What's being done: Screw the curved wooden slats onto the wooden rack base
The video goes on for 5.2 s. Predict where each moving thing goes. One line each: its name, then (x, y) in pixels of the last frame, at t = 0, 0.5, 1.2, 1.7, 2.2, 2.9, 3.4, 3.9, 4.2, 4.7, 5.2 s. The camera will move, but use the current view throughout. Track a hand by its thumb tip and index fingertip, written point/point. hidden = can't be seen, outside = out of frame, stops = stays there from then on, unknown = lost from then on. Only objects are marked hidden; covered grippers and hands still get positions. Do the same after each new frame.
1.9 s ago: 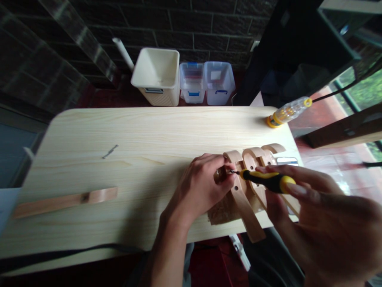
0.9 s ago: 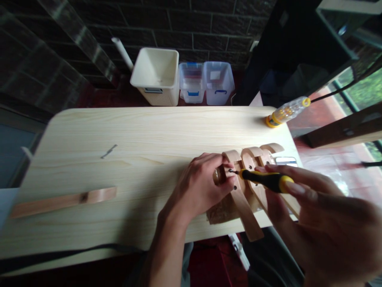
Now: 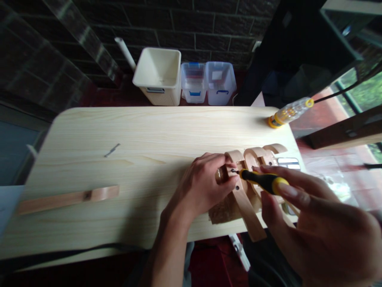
right hand: (259, 197)/(259, 187) (256, 195)/(254, 182) (262, 194)/(260, 185) (257, 193)/(260, 181) (262, 196)/(267, 185) (258, 198)/(270, 188) (258, 193)/(263, 185) (264, 196)/(281, 185) (265, 194)/(274, 184) (262, 194)/(283, 184) (259, 196)/(273, 185)

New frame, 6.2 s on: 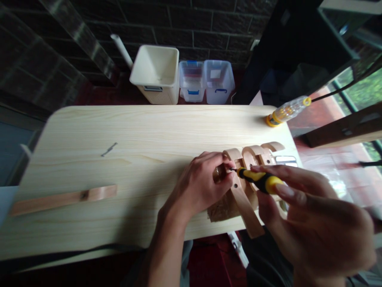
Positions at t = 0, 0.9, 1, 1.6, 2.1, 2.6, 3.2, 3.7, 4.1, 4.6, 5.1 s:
yellow and black screwdriver: (259, 179) (259, 179) (260, 179) (260, 180) (261, 179) (263, 177) (264, 176) stops
right hand: (254, 195)/(262, 188) (264, 192)/(265, 173) (264, 191)/(265, 173) (263, 195)/(272, 173) (263, 197)/(269, 182) (264, 198)/(281, 183) (264, 190)/(268, 183) (264, 192)/(274, 181) (267, 193)/(272, 183) (267, 194)/(278, 185) (266, 189)/(271, 184)

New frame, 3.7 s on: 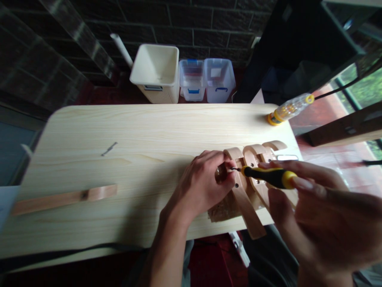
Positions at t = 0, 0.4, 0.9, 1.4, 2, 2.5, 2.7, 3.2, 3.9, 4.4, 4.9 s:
right hand: (265, 192)/(277, 181) (269, 193)/(275, 183) (269, 194)/(281, 185) (268, 189)/(273, 184) (266, 193)/(279, 183) (264, 192)/(278, 184) (266, 195)/(281, 186) (262, 196)/(273, 191) (267, 194)/(276, 188) (266, 189)/(273, 185) (271, 194)/(281, 186)

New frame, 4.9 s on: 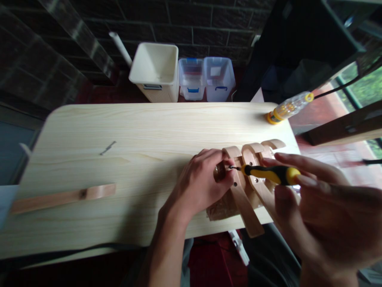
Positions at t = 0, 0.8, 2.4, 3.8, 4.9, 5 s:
right hand: (269, 193)/(279, 184) (264, 190)/(281, 182) (271, 188)/(270, 185) (267, 192)/(280, 184) (266, 196)/(275, 191) (267, 194)/(276, 190)

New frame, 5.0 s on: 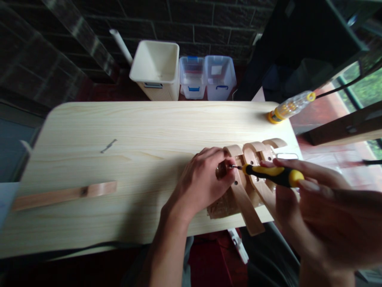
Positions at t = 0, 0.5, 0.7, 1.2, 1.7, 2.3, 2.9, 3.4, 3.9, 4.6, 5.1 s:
right hand: (268, 193)/(278, 188) (265, 187)/(280, 182) (268, 186)/(281, 178) (275, 189)/(267, 170) (270, 189)/(276, 169) (277, 194)/(282, 165) (273, 192)/(276, 171) (275, 202)/(279, 170) unknown

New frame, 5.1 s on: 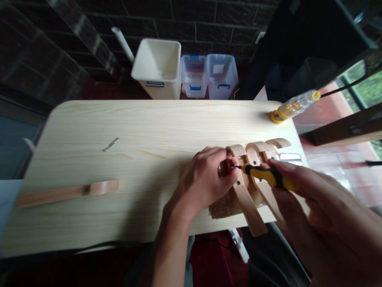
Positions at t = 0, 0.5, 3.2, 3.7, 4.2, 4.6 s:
right hand: (273, 196)/(284, 168) (284, 196)/(286, 168) unknown

